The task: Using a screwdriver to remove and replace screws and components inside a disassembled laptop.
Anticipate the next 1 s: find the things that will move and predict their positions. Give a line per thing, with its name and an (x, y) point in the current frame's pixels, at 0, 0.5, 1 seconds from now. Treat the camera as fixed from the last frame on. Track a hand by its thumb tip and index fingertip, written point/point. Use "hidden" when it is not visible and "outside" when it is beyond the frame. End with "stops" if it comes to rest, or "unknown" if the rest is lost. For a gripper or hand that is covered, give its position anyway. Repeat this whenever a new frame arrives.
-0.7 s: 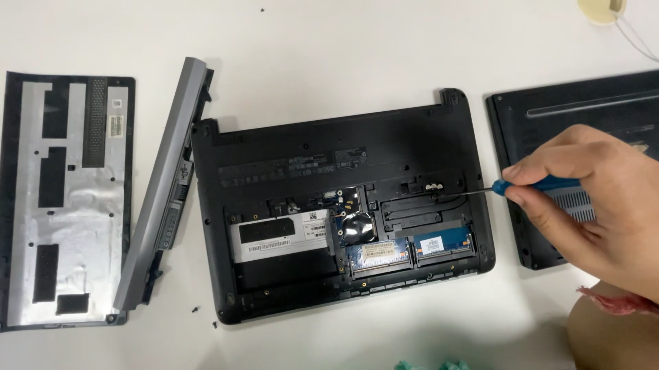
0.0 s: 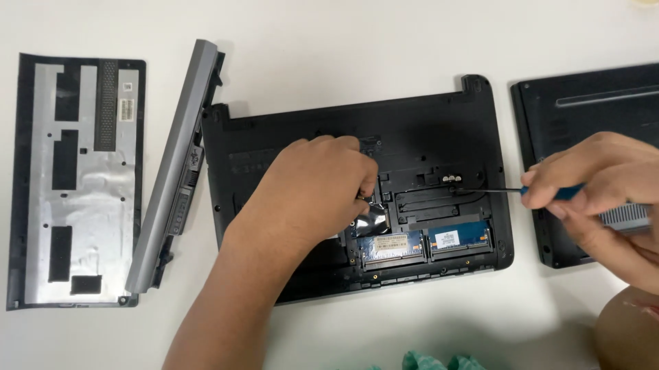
left hand: (364, 211)/(364, 190) (319, 185)/(324, 187) (383, 195)/(358, 180)

